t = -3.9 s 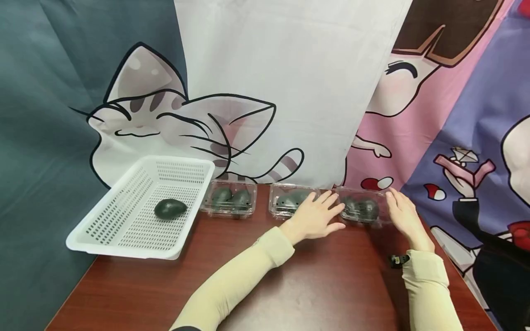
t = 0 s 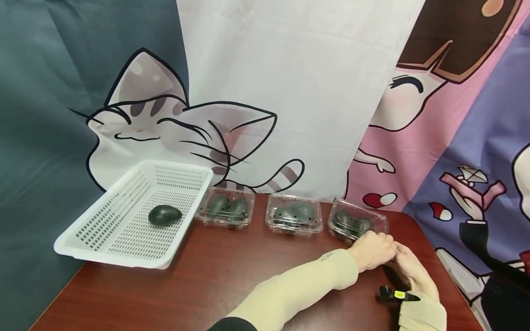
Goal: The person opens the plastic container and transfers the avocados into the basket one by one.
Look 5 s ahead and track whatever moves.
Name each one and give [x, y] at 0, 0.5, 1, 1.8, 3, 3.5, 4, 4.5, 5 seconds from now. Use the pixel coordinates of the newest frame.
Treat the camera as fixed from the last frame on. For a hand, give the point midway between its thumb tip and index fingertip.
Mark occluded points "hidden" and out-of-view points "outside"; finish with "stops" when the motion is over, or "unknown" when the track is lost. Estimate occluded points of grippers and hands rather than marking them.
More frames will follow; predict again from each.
left hand: [390, 252] [390, 247] [395, 246] [367, 241] [368, 216] [370, 209] [370, 204] [371, 197] [371, 190]

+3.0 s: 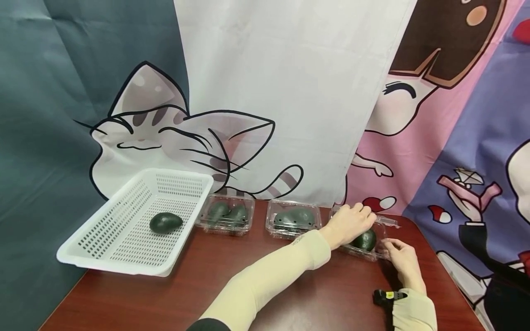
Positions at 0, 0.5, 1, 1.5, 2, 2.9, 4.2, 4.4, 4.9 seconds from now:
clear plastic clamshell container: [363, 232] [361, 230] [362, 228] [362, 228] [362, 224] [359, 220] stops
left hand: [367, 219] [369, 212] [369, 207] [369, 201] [369, 193] [361, 190] [373, 226] [370, 232] [359, 242]

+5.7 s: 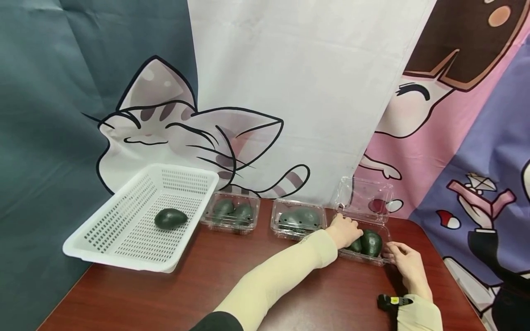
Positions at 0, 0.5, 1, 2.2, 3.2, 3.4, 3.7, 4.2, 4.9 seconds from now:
dark green avocado: [354, 242] [356, 240] [360, 237] [334, 239] [272, 214] [254, 200] [218, 183] [193, 181] [193, 190]
left hand: [357, 239] [355, 235] [359, 237] [338, 242] [273, 214] [253, 200] [219, 185] [192, 182] [190, 190]

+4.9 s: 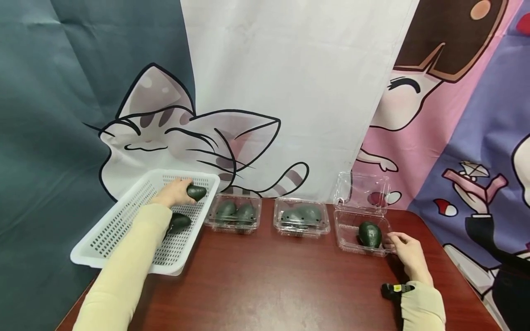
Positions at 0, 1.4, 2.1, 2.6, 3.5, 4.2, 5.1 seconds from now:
left hand: [192, 193] [192, 201] [197, 188] [221, 183] [282, 202] [329, 220] [371, 234]

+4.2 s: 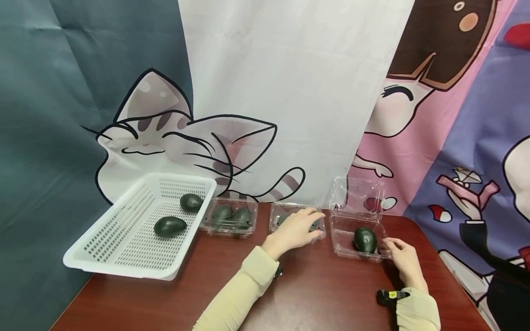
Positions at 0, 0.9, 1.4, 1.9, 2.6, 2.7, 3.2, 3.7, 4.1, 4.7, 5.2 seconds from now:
dark green avocado: [365, 241] [365, 241] [369, 240] [372, 239] [370, 231] [365, 228] [327, 198] [293, 188] [264, 187] [212, 190] [179, 193]
left hand: [324, 224] [366, 239] [373, 241] [377, 241] [375, 232] [371, 228] [332, 198] [298, 186] [269, 185] [215, 187] [181, 190]

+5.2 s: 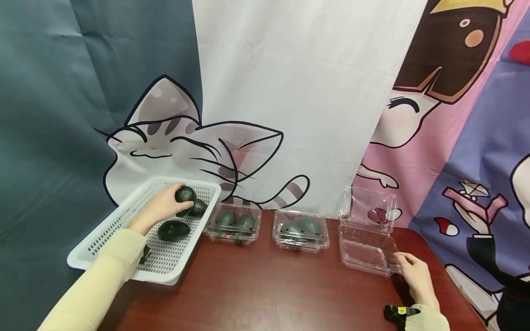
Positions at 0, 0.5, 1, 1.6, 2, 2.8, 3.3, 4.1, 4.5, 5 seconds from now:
dark green avocado: [185, 197] [174, 200] [167, 206] [157, 212] [153, 217] [150, 222] stops
left hand: [186, 193] [174, 195] [167, 201] [156, 209] [154, 214] unknown
right hand: [396, 257] [395, 258] [397, 259] [396, 258] [397, 258] [397, 257] [399, 254] [412, 241] [395, 233] [359, 223]

